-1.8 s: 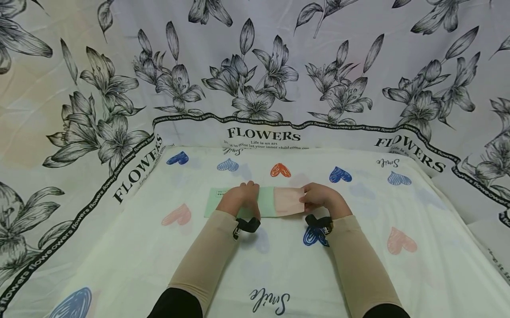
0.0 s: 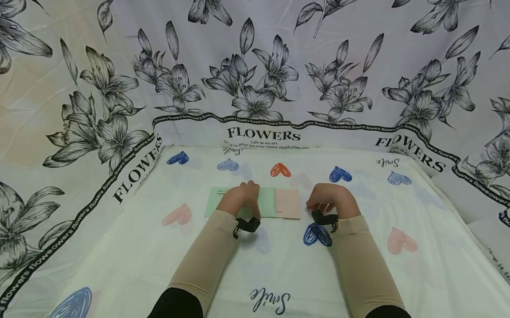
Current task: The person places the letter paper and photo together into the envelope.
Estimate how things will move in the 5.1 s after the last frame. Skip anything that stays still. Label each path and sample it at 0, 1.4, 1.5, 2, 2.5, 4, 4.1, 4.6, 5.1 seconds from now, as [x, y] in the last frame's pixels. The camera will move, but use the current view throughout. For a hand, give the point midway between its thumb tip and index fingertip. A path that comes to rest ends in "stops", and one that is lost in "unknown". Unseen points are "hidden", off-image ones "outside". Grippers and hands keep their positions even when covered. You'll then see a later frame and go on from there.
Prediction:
folded pink letter paper with photo: [287, 203] [284, 203] [283, 203] [280, 202] [280, 202] [277, 202] [276, 202] hidden hidden
right hand: [302, 208] [291, 210] [287, 210] [283, 210] [288, 207] [276, 208] stops

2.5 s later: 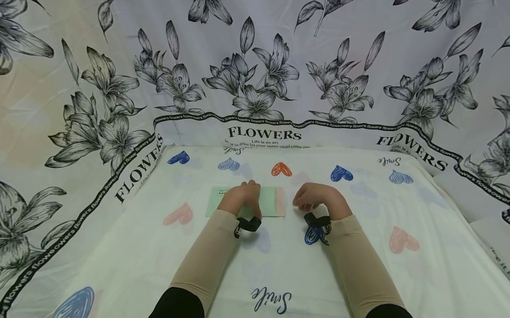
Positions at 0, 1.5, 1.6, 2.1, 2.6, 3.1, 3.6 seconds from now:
right hand: [289, 207] [277, 208] stops

